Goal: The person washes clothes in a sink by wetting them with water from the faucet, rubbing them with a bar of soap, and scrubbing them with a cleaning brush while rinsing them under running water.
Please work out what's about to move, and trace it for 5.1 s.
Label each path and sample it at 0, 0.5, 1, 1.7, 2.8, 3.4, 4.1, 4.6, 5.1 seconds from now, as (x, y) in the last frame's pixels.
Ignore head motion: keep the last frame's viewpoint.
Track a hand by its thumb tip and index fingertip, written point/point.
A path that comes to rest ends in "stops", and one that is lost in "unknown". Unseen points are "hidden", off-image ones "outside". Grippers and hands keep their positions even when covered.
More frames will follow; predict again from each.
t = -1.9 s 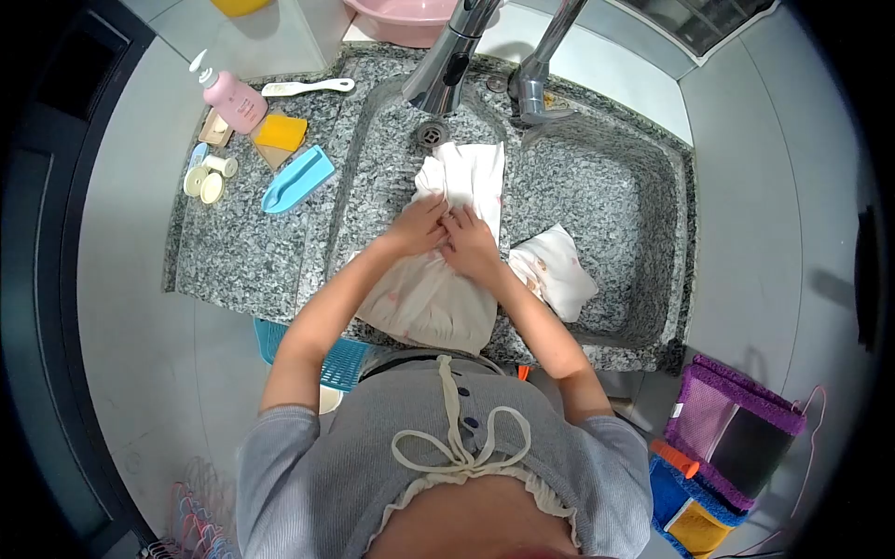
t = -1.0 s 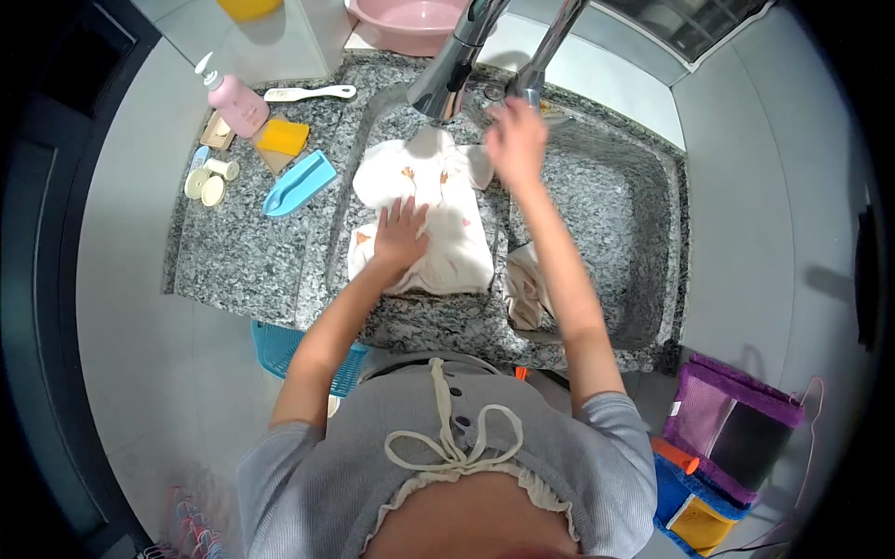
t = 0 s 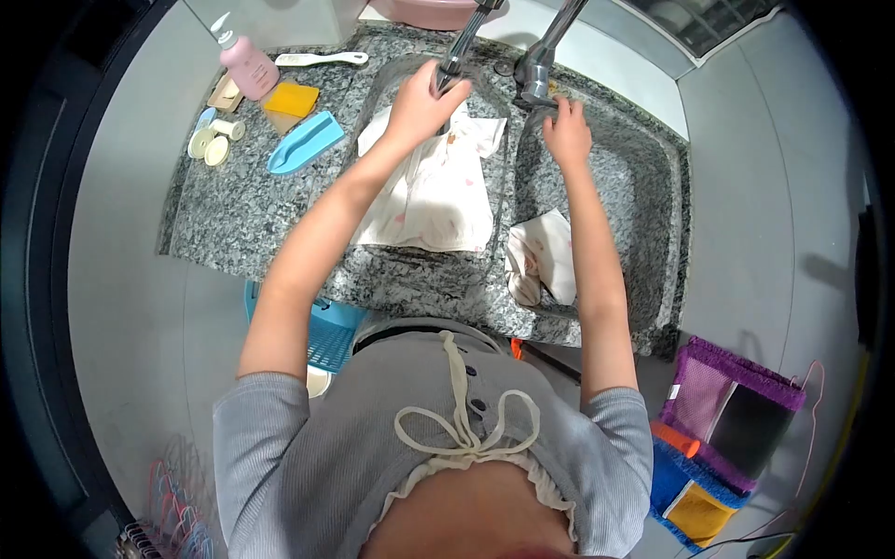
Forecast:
chrome pull-out faucet spray head: (443, 95) (379, 179) (373, 189) (411, 197) (421, 199) (428, 198) (408, 203) (432, 205) (461, 194)
left hand: (466, 86)/(450, 84) (399, 168)/(388, 164) (396, 179)/(387, 174) (430, 184)/(425, 181) (434, 178)/(431, 179) (444, 178)/(439, 179) (430, 179)/(422, 180) (447, 183)/(446, 185) (472, 168)/(471, 169)
right hand: (548, 118)/(559, 99) (547, 120)/(559, 100) (546, 121)/(558, 97) (547, 122)/(558, 96) (390, 222)/(382, 195) (404, 237)/(406, 195) (395, 232)/(398, 189) (441, 211)/(440, 182) (419, 227)/(424, 189)

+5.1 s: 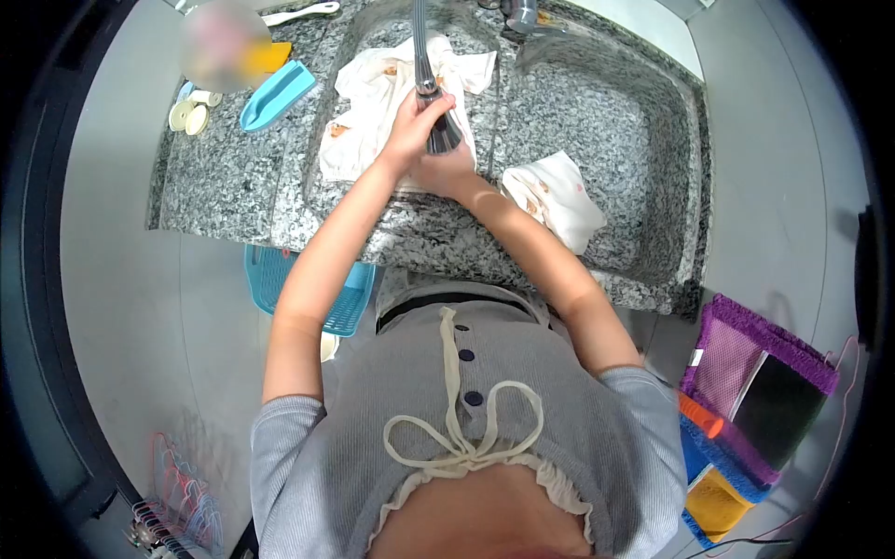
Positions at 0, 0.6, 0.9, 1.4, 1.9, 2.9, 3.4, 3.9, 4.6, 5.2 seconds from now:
white bear-print shorts: (389, 116) (389, 116) (389, 116) (389, 116) (402, 113) (404, 130) (407, 140) (414, 140) (408, 137) (408, 137)
chrome pull-out faucet spray head: (439, 124) (451, 91) (437, 52) outside outside stops
left hand: (449, 94)/(449, 97) (461, 69)/(459, 68) (450, 35)/(442, 32) outside (403, 135)/(397, 107) (402, 80)/(401, 57) (391, 93)/(385, 69) (407, 148)/(402, 120) (245, 112)/(243, 106) (257, 90)/(259, 86)
right hand: (404, 169)/(409, 129) (414, 150)/(429, 121) (414, 157)/(425, 124) (418, 157)/(426, 127) (408, 120)/(424, 93) (409, 79)/(423, 59) (422, 81)/(428, 62) (373, 88)/(385, 87) (255, 75)/(272, 46) (244, 60)/(277, 47)

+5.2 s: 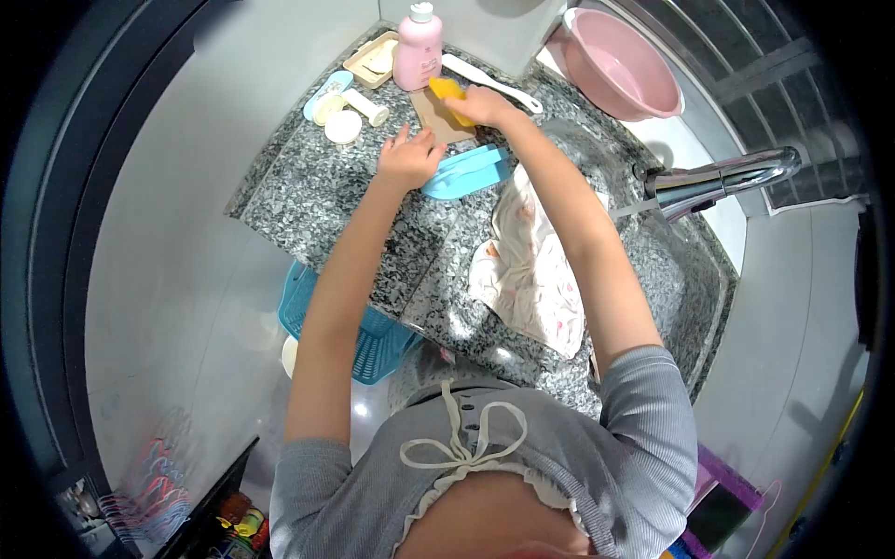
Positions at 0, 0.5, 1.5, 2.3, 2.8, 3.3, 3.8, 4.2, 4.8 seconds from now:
yellow bar of soap: (453, 101) (586, 214) (667, 231) (494, 281) (515, 297) (541, 308) (561, 309) (556, 281) (545, 288)
left hand: (442, 149)/(433, 138) (441, 129)/(443, 123) (479, 292)/(480, 283) (477, 308)/(476, 296) (473, 303)/(467, 300) (490, 312)/(486, 303) (509, 330)/(512, 322) (533, 345)/(535, 330) (542, 355)/(537, 343)
right hand: (440, 104)/(466, 107) (598, 206)/(575, 207) (676, 228)/(648, 233) (490, 302)/(495, 272) (508, 316)/(504, 294) (529, 324)/(529, 303) (547, 322)/(552, 301) (544, 294)/(551, 271) (536, 306)/(532, 280)

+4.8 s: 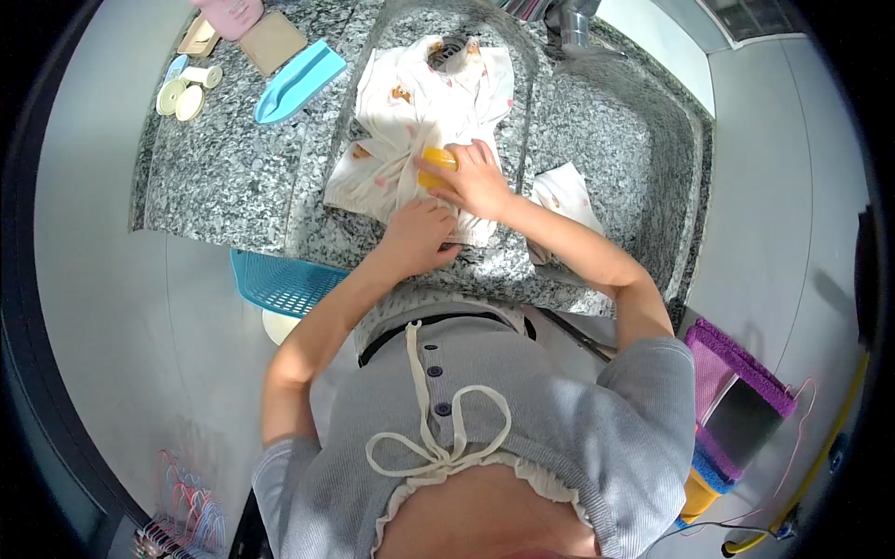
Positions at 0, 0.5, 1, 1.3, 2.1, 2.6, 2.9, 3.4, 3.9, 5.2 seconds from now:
white bear-print shorts: (420, 137) (419, 133) (423, 148) (416, 145) (416, 145) (425, 153) (425, 148) (425, 155) stops
yellow bar of soap: (436, 168) (447, 145) (465, 141) (465, 141) (465, 141) (450, 129) (454, 120) (416, 130) (420, 113) (383, 120)
left hand: (455, 247)/(445, 234) (482, 236)/(471, 223) (483, 246)/(469, 238) (485, 178)/(483, 164) (515, 189)/(512, 161) (472, 206)/(456, 193) (468, 203)/(467, 195) (495, 219)/(492, 209) (418, 206)/(415, 199) (381, 209)/(375, 208)
right hand: (434, 191)/(418, 164) (442, 167)/(433, 135) (524, 83)/(491, 68) (594, 102)/(545, 66) (630, 139)/(575, 86) (446, 149)/(444, 111) (456, 140)/(445, 109) (421, 150)/(404, 121) (422, 136)/(406, 107) (382, 137)/(368, 114)

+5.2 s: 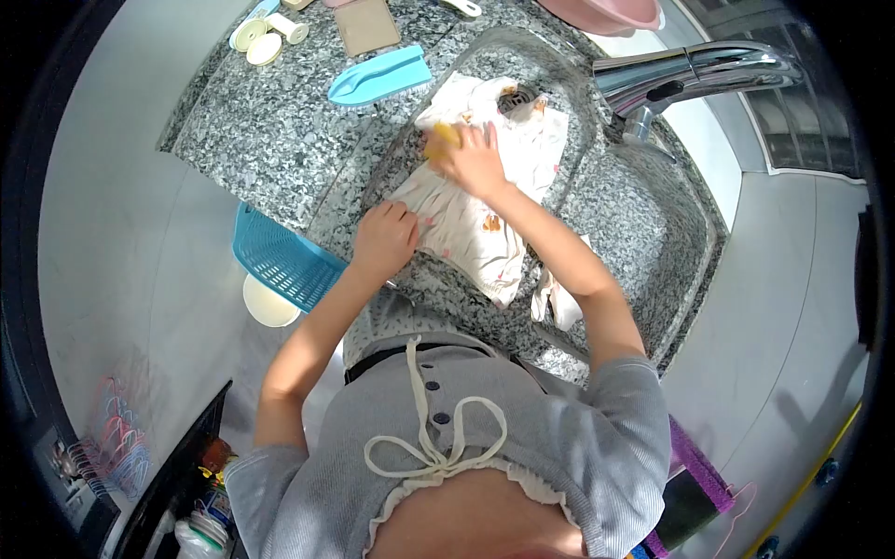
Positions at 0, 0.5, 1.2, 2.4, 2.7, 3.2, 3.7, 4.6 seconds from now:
yellow bar of soap: (442, 143) (443, 145) (444, 122) (473, 94) (474, 131) (540, 135) (548, 140) (545, 159)
left hand: (415, 226)/(409, 223) (455, 206)/(449, 197) (442, 212)/(435, 207) (439, 126)/(436, 123) (442, 127)/(436, 121) (476, 148)/(470, 136) (508, 169)/(505, 155) (522, 231)/(531, 229)
right hand: (435, 158)/(430, 131) (442, 165)/(442, 126) (435, 136)/(447, 99) (462, 101)/(477, 84) (463, 136)/(476, 114) (522, 144)/(536, 126) (532, 144)/(548, 128) (532, 174)/(540, 147)

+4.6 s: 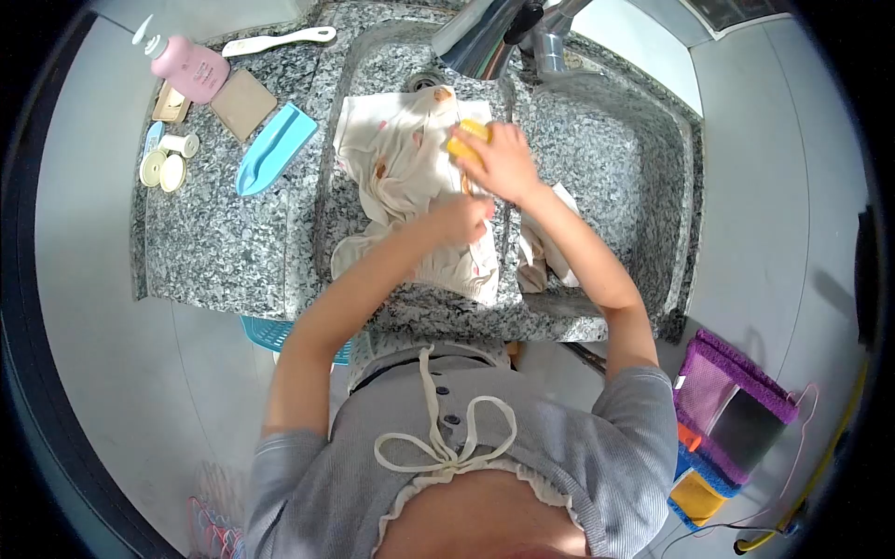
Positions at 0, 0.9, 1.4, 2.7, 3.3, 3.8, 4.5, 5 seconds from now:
white bear-print shorts: (420, 193) (408, 202) (418, 206) (425, 196) (418, 185) (419, 187) (482, 290) hidden
yellow bar of soap: (467, 141) (436, 175) (444, 121) (356, 289) (390, 261) (377, 262) (610, 354) hidden
left hand: (479, 221)/(487, 215) (473, 272)/(474, 266) (449, 301)/(445, 283) (474, 138)/(461, 133) (444, 133)/(435, 124) (401, 169)/(427, 135) (308, 106)/(348, 68) unknown
right hand: (461, 163)/(456, 132) (435, 191)/(424, 161) (434, 140)/(431, 113) (344, 315)/(335, 270) (367, 282)/(376, 239) (363, 280)/(357, 245) (616, 416)/(555, 306) unknown

